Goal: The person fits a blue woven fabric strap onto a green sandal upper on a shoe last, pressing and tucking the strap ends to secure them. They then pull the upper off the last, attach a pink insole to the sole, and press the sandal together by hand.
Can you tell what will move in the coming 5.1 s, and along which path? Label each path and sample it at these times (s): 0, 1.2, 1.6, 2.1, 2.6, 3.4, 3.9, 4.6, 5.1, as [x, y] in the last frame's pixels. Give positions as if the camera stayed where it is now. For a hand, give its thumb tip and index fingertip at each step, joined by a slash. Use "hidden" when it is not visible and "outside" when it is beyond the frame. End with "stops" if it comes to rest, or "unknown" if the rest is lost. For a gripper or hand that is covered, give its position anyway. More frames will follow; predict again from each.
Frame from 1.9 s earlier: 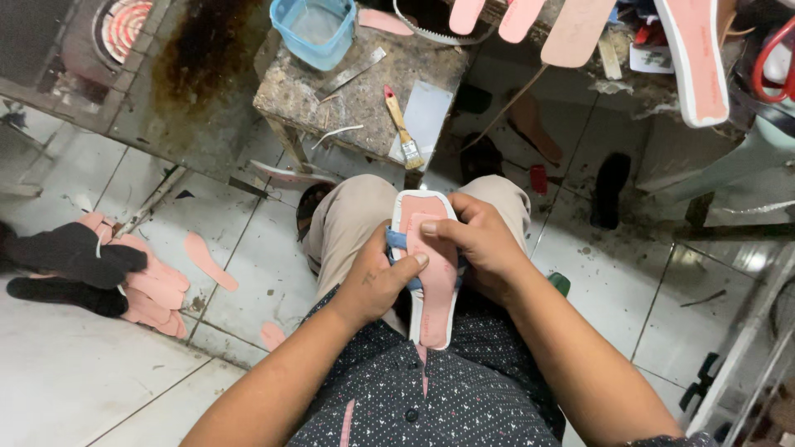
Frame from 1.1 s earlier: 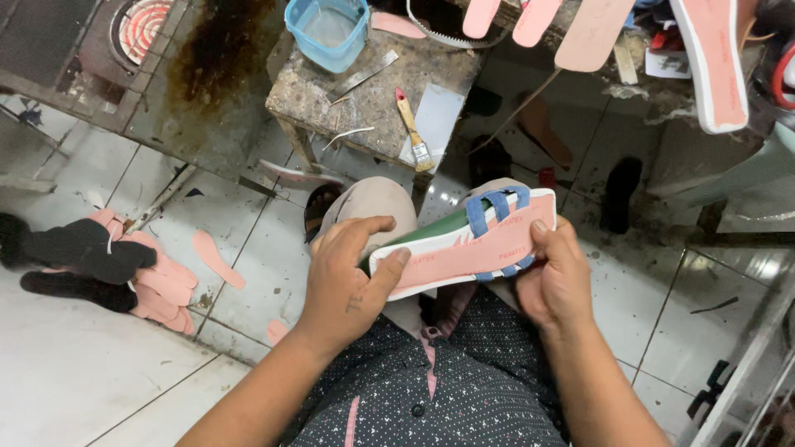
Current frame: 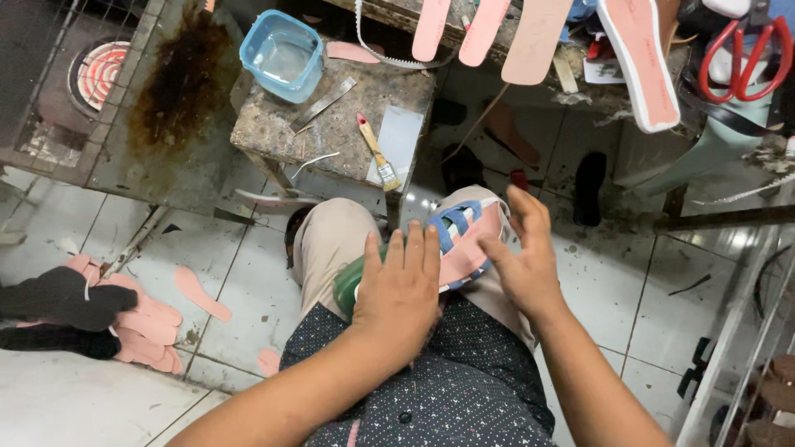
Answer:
white sandal with blue woven strap and pink underside: [462, 252] [291, 209] [375, 214] [404, 224] [458, 167] [488, 226] [497, 218] [446, 189] [406, 180]
green shoe last: [358, 281] [406, 116] [572, 230] [550, 293] hidden hidden hidden hidden hidden
left hand: [429, 286]/[432, 218] [202, 196]/[290, 163] [286, 199]/[356, 175] [366, 191]/[373, 186] [422, 244]/[420, 229] [421, 255]/[427, 257] [428, 262]/[454, 250] [382, 203]/[455, 226] [318, 174]/[432, 177]
right hand: [483, 239]/[513, 191] [427, 145]/[441, 101] [600, 229]/[591, 202] [532, 282]/[555, 286] [527, 278]/[529, 297] [588, 200]/[548, 192] [569, 158]/[551, 152] [443, 257]/[411, 179] [499, 158]/[491, 126]

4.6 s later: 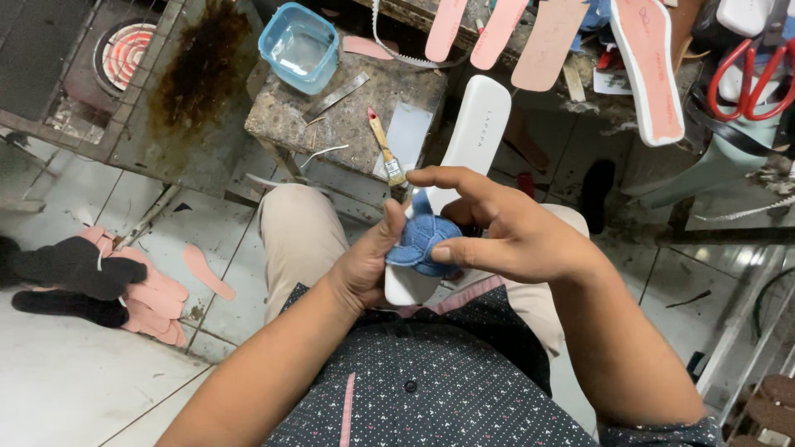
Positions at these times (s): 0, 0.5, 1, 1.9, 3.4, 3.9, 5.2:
white sandal with blue woven strap and pink underside: [447, 189] [410, 177] [387, 210] [355, 152] [359, 154] [372, 167] [446, 210]
left hand: [385, 198]/[455, 224] [326, 166]/[435, 176] [296, 155]/[382, 143] [305, 147]/[387, 149] [315, 144]/[389, 137] [329, 148]/[398, 144] [368, 202]/[387, 192]
right hand: [438, 253]/[414, 177] [501, 162]/[496, 130] [426, 284]/[425, 260] [439, 220]/[437, 182] [417, 246]/[417, 219] [444, 231]/[445, 218] [531, 198]/[516, 189]

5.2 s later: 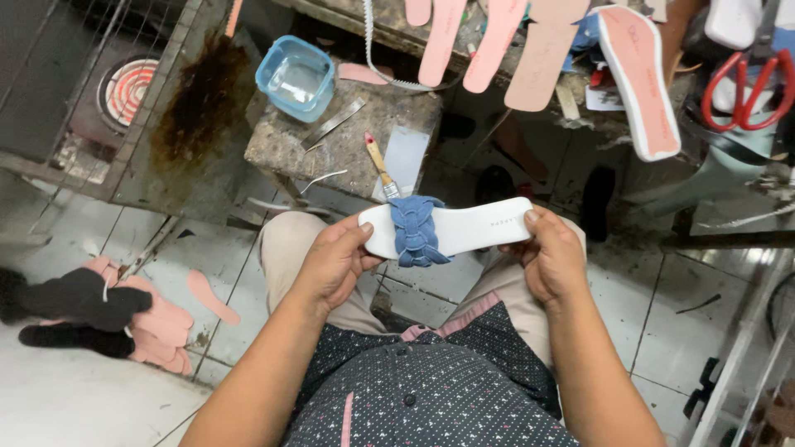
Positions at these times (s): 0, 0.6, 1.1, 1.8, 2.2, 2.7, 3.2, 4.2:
white sandal with blue woven strap and pink underside: [447, 230] [435, 250] [719, 140] [700, 115] [622, 142] [519, 179] [388, 207] [401, 260]
left hand: [369, 225]/[387, 214] [360, 217]/[366, 203] [259, 215]/[256, 210] [278, 219]/[275, 209] [284, 218]/[281, 210] [300, 222]/[297, 210] [401, 273]/[389, 210] [414, 278]/[424, 248]
right hand: [531, 214]/[516, 205] [517, 275]/[511, 261] [670, 243]/[688, 230] [700, 217]/[702, 197] [683, 227]/[706, 232] [594, 251]/[612, 239] [444, 295]/[454, 275] [442, 293]/[440, 264]

